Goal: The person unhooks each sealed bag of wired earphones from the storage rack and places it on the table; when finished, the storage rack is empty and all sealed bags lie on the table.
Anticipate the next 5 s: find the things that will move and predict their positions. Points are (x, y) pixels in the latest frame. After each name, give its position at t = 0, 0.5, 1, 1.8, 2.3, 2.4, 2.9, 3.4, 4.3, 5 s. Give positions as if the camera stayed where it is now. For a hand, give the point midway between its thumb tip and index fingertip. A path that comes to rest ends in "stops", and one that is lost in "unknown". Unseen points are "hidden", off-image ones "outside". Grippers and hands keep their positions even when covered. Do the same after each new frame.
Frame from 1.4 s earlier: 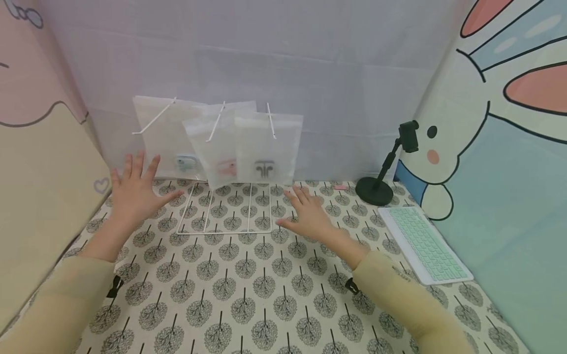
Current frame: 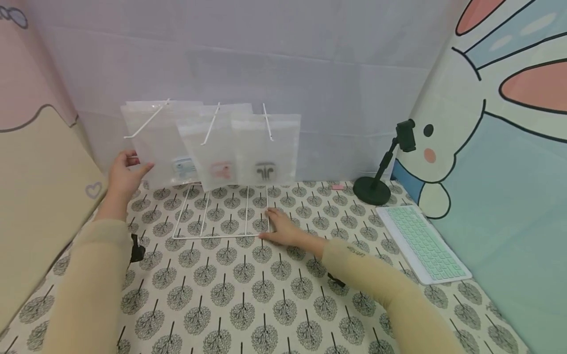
sealed bag of blue earphones: (161, 146) (159, 149) (151, 153) (129, 160) (125, 167) (122, 168) (109, 183) (91, 194) (104, 215) (114, 221)
left hand: (143, 156) (137, 163) (124, 166) (88, 156) (96, 169) (95, 170) (79, 178) (52, 192) (74, 209) (94, 212)

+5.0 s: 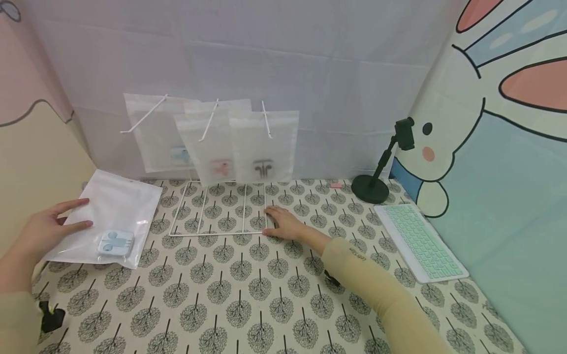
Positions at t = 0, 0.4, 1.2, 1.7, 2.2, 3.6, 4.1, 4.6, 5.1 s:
sealed bag of blue earphones: (109, 219) (112, 220) (118, 224) (127, 220) stops
sealed bag of blue earphones: (160, 135) (160, 135) (160, 135) (160, 135) (160, 135) (156, 137) (147, 141) (135, 139) (121, 146)
left hand: (89, 209) (95, 220) (101, 221) (120, 171) (129, 150) (132, 153) (121, 153) (102, 152) (86, 153)

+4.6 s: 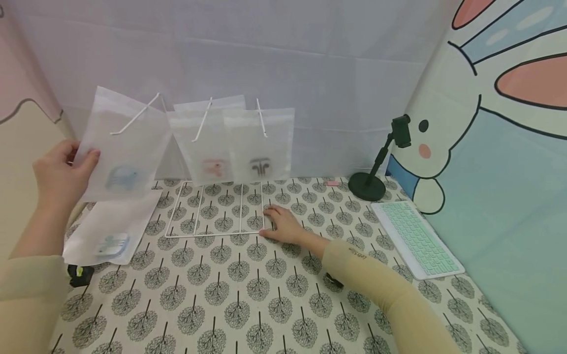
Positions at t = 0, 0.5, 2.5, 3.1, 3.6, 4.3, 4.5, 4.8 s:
sealed bag of blue earphones: (123, 148) (113, 152) hidden (92, 275) (138, 289) (157, 298) stops
left hand: (94, 153) (76, 155) unknown

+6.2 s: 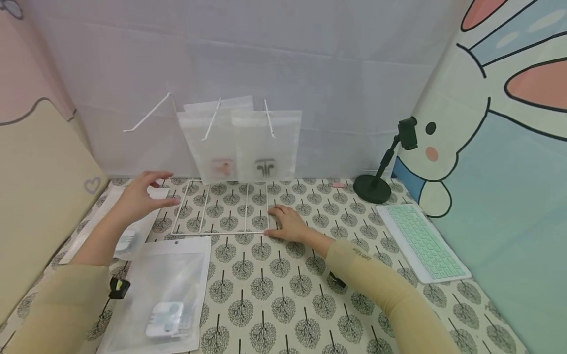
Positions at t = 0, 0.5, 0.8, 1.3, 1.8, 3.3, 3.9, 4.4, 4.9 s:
sealed bag of pink earphones: (209, 147) (209, 147) (209, 146) (208, 148) (204, 151) (171, 164) (160, 172) (165, 180) (157, 213)
left hand: (174, 188) (192, 160) (197, 157) (193, 160) (179, 159) (129, 165) (110, 169) (117, 177) (120, 192)

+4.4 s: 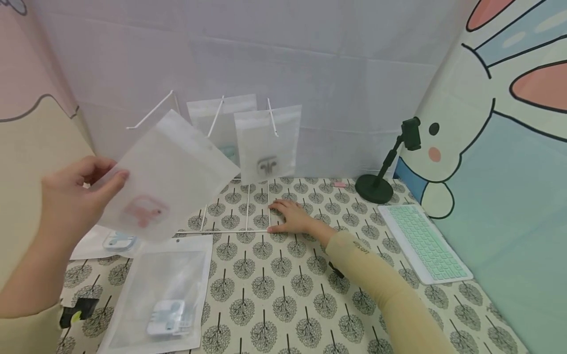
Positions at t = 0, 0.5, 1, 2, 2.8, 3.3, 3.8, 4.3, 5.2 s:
sealed bag of pink earphones: (167, 179) (159, 211) (154, 244) (198, 291) (235, 296) (245, 300) stops
left hand: (120, 175) (122, 190) (130, 218) (181, 271) (212, 291) (222, 296) (223, 304) (206, 246) (181, 216)

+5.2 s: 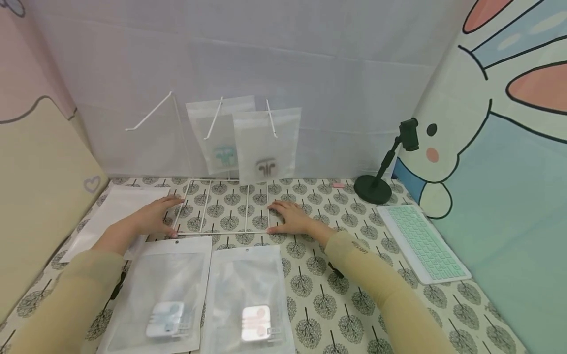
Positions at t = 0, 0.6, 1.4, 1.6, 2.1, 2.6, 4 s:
sealed bag of teal earphones: (216, 135) (216, 135) (216, 135) (216, 135) (216, 135) (216, 135) (229, 136)

